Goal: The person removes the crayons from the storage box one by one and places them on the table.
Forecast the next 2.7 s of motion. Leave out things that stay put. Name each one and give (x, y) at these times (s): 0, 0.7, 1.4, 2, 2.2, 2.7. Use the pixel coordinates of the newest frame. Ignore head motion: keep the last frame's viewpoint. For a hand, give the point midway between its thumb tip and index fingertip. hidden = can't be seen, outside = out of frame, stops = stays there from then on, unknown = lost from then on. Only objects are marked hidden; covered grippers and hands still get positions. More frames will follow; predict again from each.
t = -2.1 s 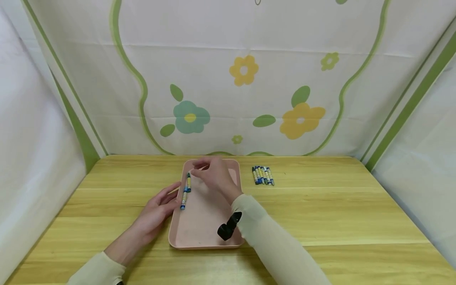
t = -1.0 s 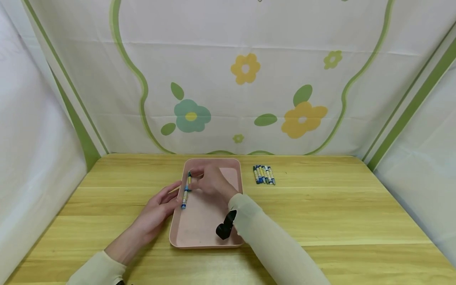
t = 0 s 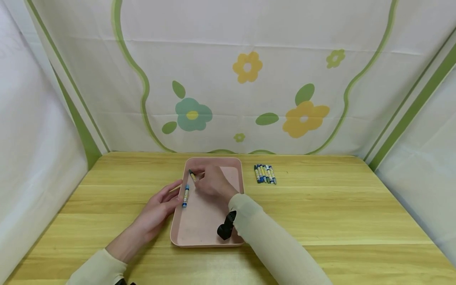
teal green crayon: (194, 179) (195, 176) (196, 176) (197, 169) (197, 168) hidden
right hand: (191, 178) (190, 179) (193, 178) (194, 169) (195, 168) unknown

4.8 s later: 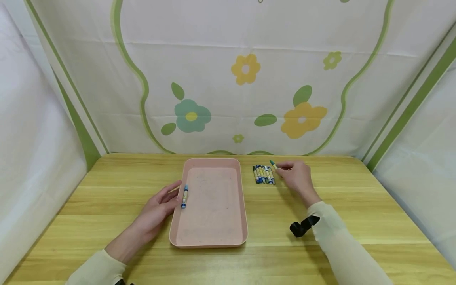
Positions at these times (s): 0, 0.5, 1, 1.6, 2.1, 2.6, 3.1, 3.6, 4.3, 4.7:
right hand: (276, 168) (278, 172) (276, 174) (275, 172) (271, 168) (263, 160) (249, 160) (229, 163) (207, 167) (198, 168)

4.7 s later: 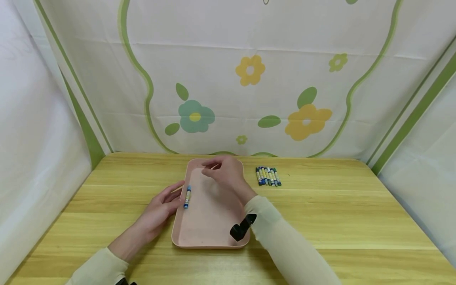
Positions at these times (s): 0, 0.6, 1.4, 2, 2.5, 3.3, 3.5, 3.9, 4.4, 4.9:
right hand: (201, 168) (194, 174) (188, 188) (187, 191) (187, 191) stops

